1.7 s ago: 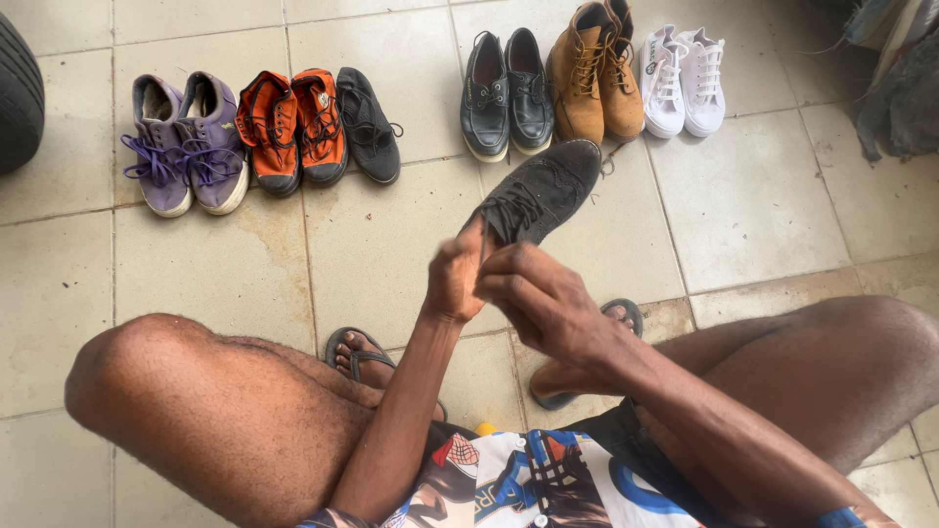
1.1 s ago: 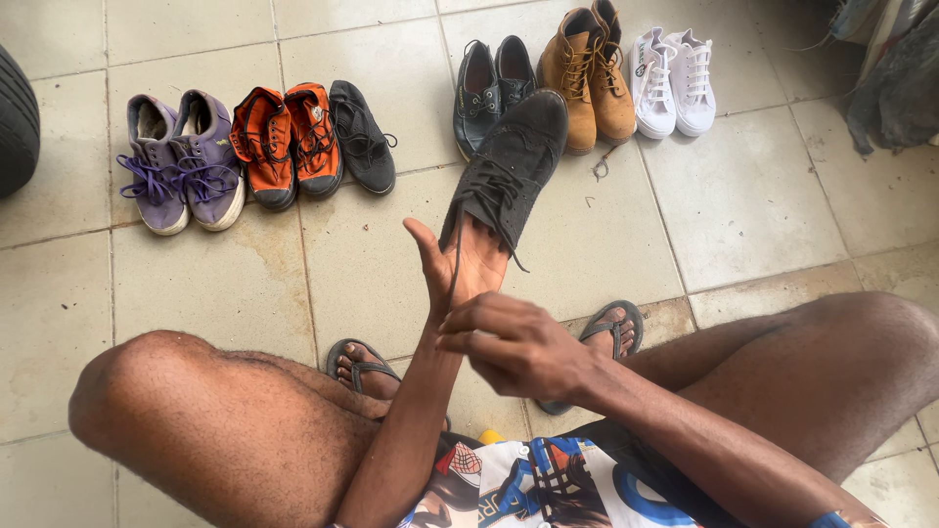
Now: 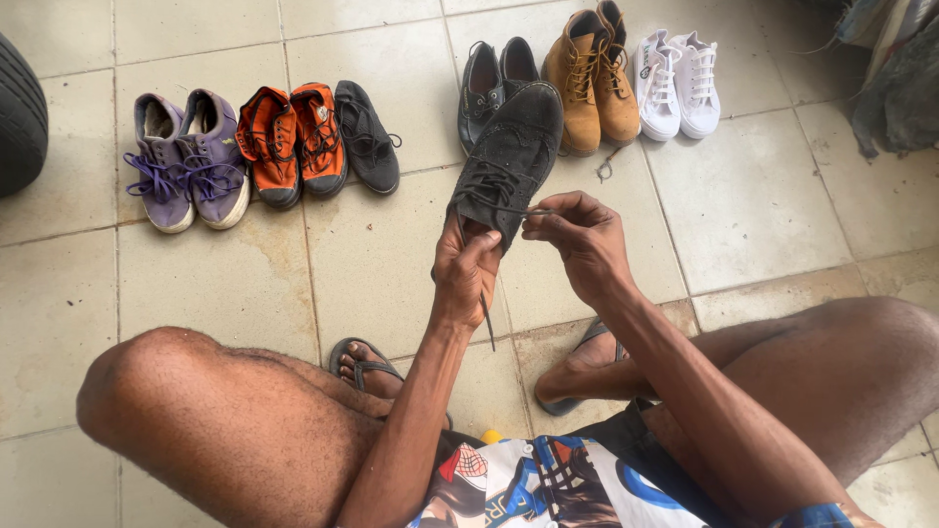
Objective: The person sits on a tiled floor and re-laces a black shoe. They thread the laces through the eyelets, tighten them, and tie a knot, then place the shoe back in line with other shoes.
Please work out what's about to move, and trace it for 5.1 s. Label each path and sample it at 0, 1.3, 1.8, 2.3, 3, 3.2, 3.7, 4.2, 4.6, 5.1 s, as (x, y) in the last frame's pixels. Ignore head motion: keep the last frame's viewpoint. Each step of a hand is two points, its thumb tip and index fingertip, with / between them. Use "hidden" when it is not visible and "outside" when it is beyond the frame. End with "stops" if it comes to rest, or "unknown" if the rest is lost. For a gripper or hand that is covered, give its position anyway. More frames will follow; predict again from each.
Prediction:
black suede lace-up shoe: (502, 173) (518, 171) (512, 168) (502, 176) (480, 187) (482, 187) (495, 190) (520, 184) (528, 161) (515, 166)
left hand: (496, 240)/(489, 200) (500, 233)/(500, 214) (513, 236)/(501, 208) (520, 236)/(510, 216) (503, 236)/(494, 229) (509, 238)/(500, 232) (513, 244)/(503, 224) (529, 242)/(519, 210) (498, 243)/(503, 220) (521, 245)/(513, 220)
right hand: (543, 215)/(545, 207) (525, 231)/(529, 221) (528, 225)/(531, 219) (532, 224)/(538, 199) (505, 254)/(498, 241) (510, 240)/(505, 228) (511, 257)/(509, 248) (521, 244)/(524, 239) (484, 298)/(473, 288) (529, 237)/(531, 224)

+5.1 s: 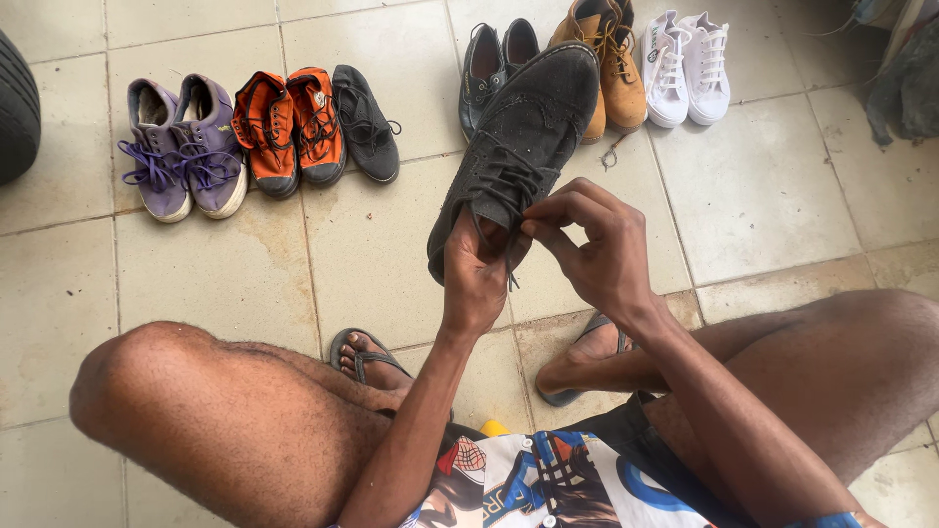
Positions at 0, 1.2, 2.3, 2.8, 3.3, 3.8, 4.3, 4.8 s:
black suede lace-up shoe: (516, 153) (499, 153) (547, 186) (537, 166) (581, 162) (615, 163) (612, 170) (593, 168)
left hand: (522, 236)/(514, 209) (509, 261)/(510, 203) (548, 222)/(539, 243) (549, 223)/(530, 252) (577, 229)/(558, 252) (533, 251)/(537, 235) (517, 229)/(533, 245) (504, 215)/(530, 203)
right hand: (530, 227)/(532, 214) (512, 246)/(505, 239) (537, 214)/(539, 207) (512, 296)/(501, 291) (691, 121)/(607, 80) (736, 119)/(664, 70) (713, 127)/(641, 71) (680, 140)/(618, 81)

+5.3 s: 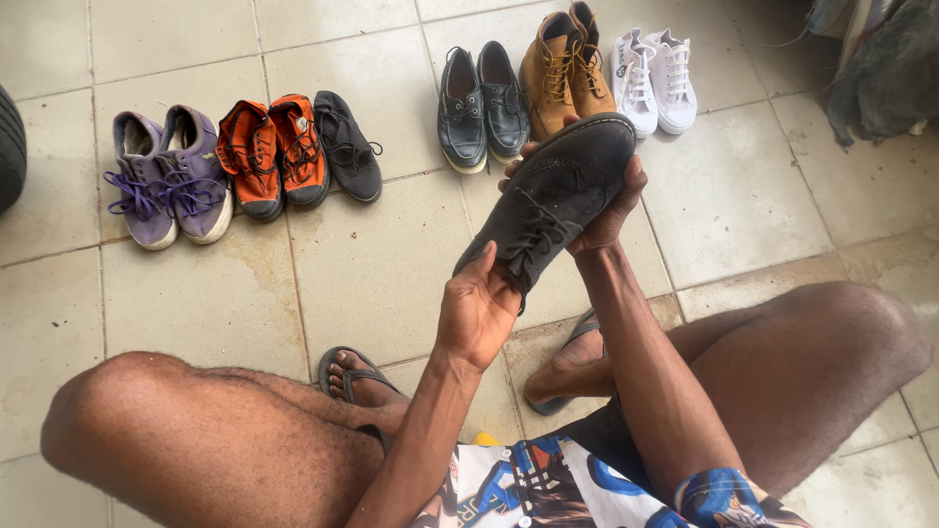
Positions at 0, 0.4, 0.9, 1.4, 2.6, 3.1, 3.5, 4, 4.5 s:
black suede lace-up shoe: (549, 202) (518, 209) (451, 187) (424, 193) (407, 118) (415, 115) stops
black suede lace-up shoe: (348, 147) (348, 147) (348, 147) (348, 147) (348, 147) (348, 147) (348, 147) (360, 134) (384, 175)
black shoelace: (354, 151) (354, 151) (354, 151) (354, 151) (354, 151) (354, 151) (354, 151) (371, 141) (402, 169)
left hand: (485, 248)/(515, 235) (470, 255)/(496, 245) (384, 170)/(422, 195) (375, 175)/(380, 157) (364, 173)/(367, 171) (359, 179)/(362, 177) (351, 177)/(355, 175) (338, 180)/(343, 176) (348, 149)/(333, 154)
right hand: (643, 165)/(567, 116) (607, 160)/(535, 117) (528, 168)/(511, 173) (476, 207)/(468, 211) (414, 163)/(426, 176) (420, 169)/(437, 161) (389, 177)/(401, 179) (380, 167)/(392, 173) (453, 193)/(452, 187)

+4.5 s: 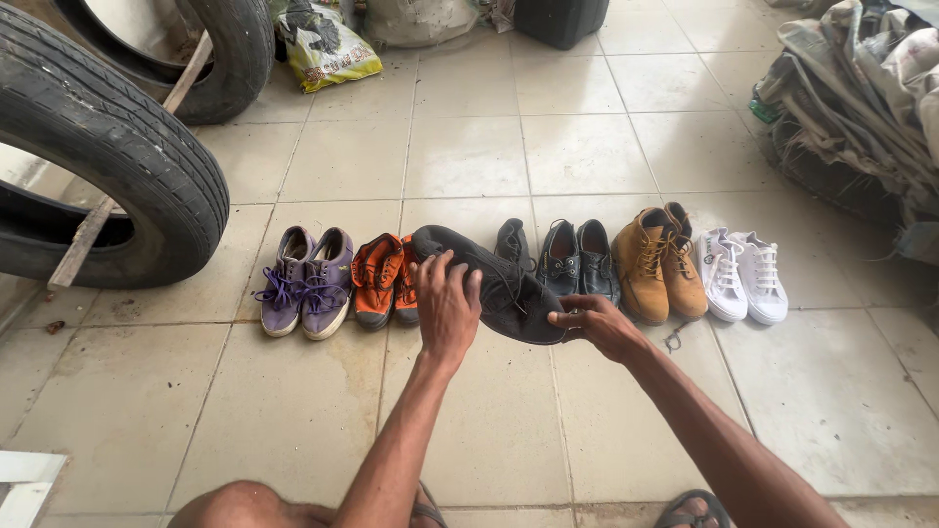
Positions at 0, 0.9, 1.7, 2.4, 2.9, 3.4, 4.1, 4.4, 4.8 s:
black suede lace-up shoe: (496, 289) (579, 323) (582, 328) (538, 382) (530, 390) (530, 390) (519, 391) (510, 383) (513, 395)
black shoelace: (506, 286) (564, 310) (575, 319) (567, 343) (547, 338) (562, 350) (606, 383) (607, 380) (597, 387)
left hand: (480, 266)/(463, 266) (547, 310)/(516, 310) (562, 306)/(545, 302) (511, 377)/(503, 375) (447, 338)/(439, 335) (555, 356)/(556, 356) (520, 389)/(509, 386) (519, 393)/(508, 381) (511, 369)/(513, 384)
right hand: (551, 316)/(545, 309) (648, 330)/(639, 310) (602, 313)/(597, 310) (606, 312)/(603, 311) (653, 327)/(652, 326) (559, 338)/(560, 329) (560, 364)/(559, 361) (534, 370)/(526, 364) (526, 374)/(529, 374)

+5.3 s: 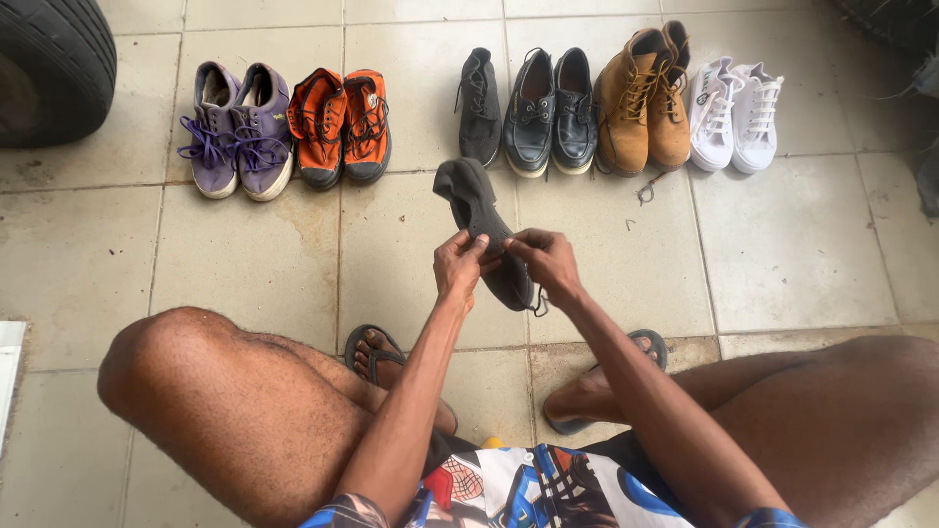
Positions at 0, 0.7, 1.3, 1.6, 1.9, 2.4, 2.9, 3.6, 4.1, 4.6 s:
black suede lace-up shoe: (486, 235) (544, 225) (536, 211) (537, 221) (516, 248) (487, 278) (514, 241) stops
black shoelace: (537, 301) (595, 287) (573, 291) (572, 261) (535, 308) (499, 323) (507, 257) (512, 328) (514, 292) (556, 224)
left hand: (486, 236)/(487, 240) (529, 207)/(543, 214) (533, 222)/(546, 221) (526, 214)/(538, 225) (509, 238)/(520, 217) (479, 283)/(486, 270) (429, 246)/(439, 245) (461, 251)/(467, 248) (497, 321)/(520, 300) (489, 256)/(497, 244)
right hand: (510, 245)/(508, 247) (571, 228)/(588, 192) (563, 236)/(563, 205) (553, 239)/(543, 206) (528, 236)/(522, 223) (500, 279)/(500, 278) (538, 260)/(539, 261) (540, 325)/(537, 312) (523, 315)/(518, 311) (594, 207)/(584, 201)

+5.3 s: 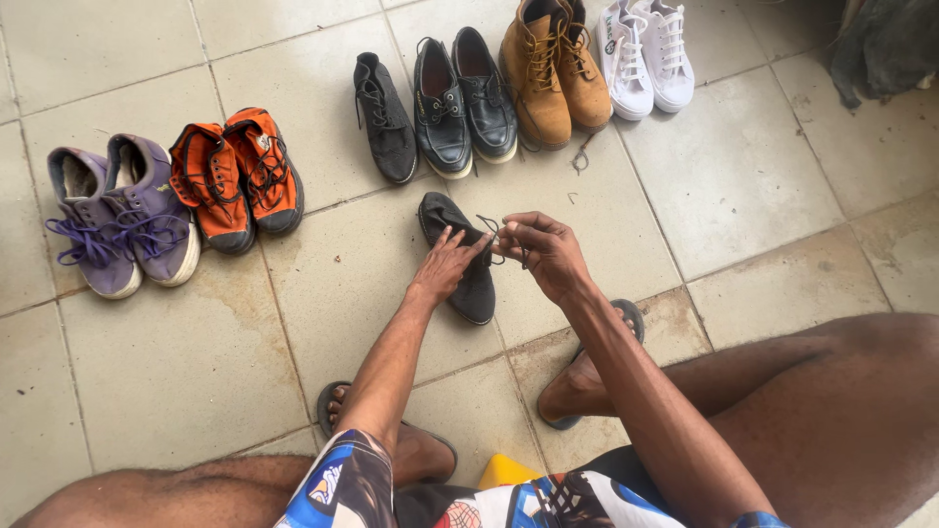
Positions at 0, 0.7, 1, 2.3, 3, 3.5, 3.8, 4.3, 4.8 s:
black suede lace-up shoe: (459, 258) (462, 268) (464, 297) (491, 338) (471, 356) (483, 373) (477, 379) (493, 374) (495, 348)
black shoelace: (502, 239) (548, 237) (534, 272) (453, 287) (492, 323) (485, 299) (474, 316) (481, 340) (510, 371)
left hand: (454, 258)/(494, 230) (455, 266)/(468, 267) (464, 287)/(465, 282) (491, 329)/(483, 307) (469, 321)/(470, 321) (480, 338)/(478, 335) (471, 338)/(473, 329) (453, 355)/(458, 353) (501, 427)/(501, 385)
right hand: (515, 224)/(509, 222) (612, 173)/(601, 168) (546, 238)/(542, 232) (497, 309)/(496, 309) (483, 337)/(498, 322) (497, 306)/(499, 288) (487, 355)/(493, 334) (511, 327)/(521, 333) (513, 305)/(520, 315)

